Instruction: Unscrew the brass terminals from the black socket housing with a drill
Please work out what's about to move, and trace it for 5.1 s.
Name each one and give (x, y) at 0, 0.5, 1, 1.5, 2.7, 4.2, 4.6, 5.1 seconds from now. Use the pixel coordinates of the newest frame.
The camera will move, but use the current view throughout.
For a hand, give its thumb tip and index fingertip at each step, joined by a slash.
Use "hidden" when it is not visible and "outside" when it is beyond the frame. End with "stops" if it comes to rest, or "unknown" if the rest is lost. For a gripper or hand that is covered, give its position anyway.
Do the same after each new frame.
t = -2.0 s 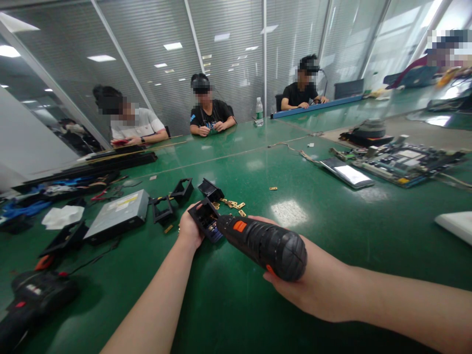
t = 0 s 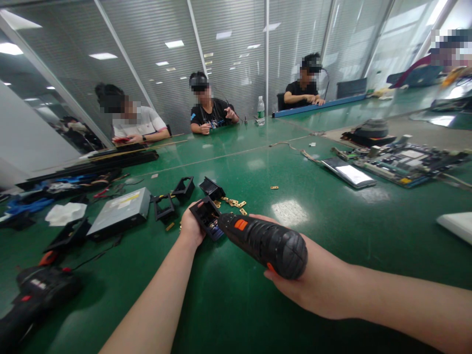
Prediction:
right hand: (275, 270)/(250, 217) (275, 271)/(248, 219) (274, 270)/(248, 218) (274, 271)/(248, 218) (273, 272)/(247, 219) (276, 266)/(246, 235) (277, 266)/(246, 250) (275, 267)/(246, 245)

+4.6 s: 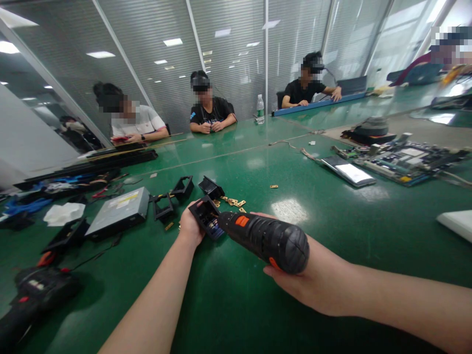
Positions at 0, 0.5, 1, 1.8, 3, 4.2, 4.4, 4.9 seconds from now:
black and orange cordless drill: (265, 240) (266, 240) (266, 239) (267, 238) (266, 239) (268, 238) (270, 235) (267, 250)
right hand: (277, 266)/(246, 250) (275, 266)/(246, 244) (275, 266)/(246, 240) (270, 265)/(245, 238) (274, 268)/(247, 229) (274, 276)/(263, 267) (275, 270)/(264, 265) (273, 279)/(262, 249)

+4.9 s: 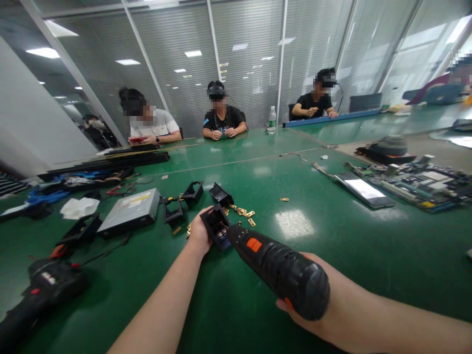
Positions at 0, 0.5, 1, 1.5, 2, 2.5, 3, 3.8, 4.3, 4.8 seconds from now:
black and orange cordless drill: (280, 269) (272, 267) (271, 263) (279, 253) (279, 255) (281, 255) (280, 257) (278, 263) (283, 252) (284, 251)
right hand: (286, 302)/(275, 268) (285, 324)/(267, 284) (300, 339)/(281, 302) (302, 327)/(266, 278) (302, 326)/(277, 284) (301, 328)/(274, 285) (300, 331)/(283, 297) (299, 338)/(269, 289) (302, 326)/(277, 285) (302, 322)/(272, 281)

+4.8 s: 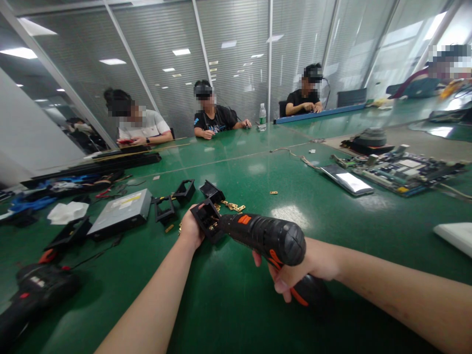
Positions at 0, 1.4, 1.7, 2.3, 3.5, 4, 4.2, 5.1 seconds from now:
black and orange cordless drill: (267, 237) (265, 239) (261, 241) (258, 232) (259, 224) (261, 223) (262, 222) (257, 240)
left hand: (203, 205)/(209, 206) (204, 205)/(208, 205) (189, 196)/(199, 207) (205, 201)/(202, 202) (199, 199)/(200, 201) (200, 199)/(202, 201) (200, 199)/(203, 201) (196, 196)/(206, 203)
right hand: (280, 297)/(256, 266) (279, 292)/(279, 284) (269, 287)/(275, 283) (284, 291)/(278, 279) (280, 294)/(269, 264) (267, 282)/(259, 247) (271, 283)/(264, 260) (277, 317)/(257, 280)

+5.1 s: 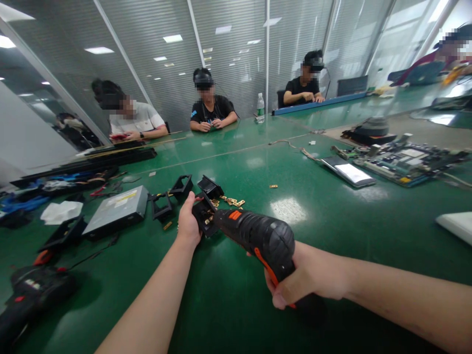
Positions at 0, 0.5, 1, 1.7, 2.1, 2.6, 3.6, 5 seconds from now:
right hand: (280, 315)/(259, 277) (279, 314)/(276, 295) (281, 320)/(274, 297) (280, 325)/(275, 297) (281, 325)/(276, 299) (279, 309)/(251, 269) (278, 306)/(268, 279) (282, 306)/(261, 271)

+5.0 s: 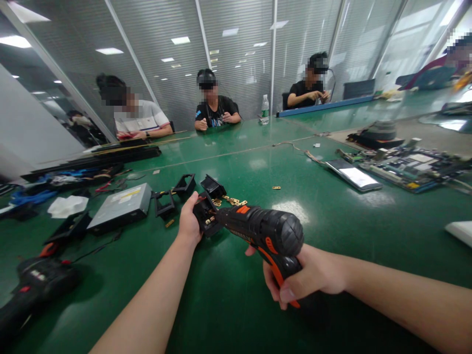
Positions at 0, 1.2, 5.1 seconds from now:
black and orange cordless drill: (266, 230) (253, 249) (259, 240)
right hand: (283, 308)/(263, 272) (287, 333)/(256, 280) (283, 324)/(252, 273)

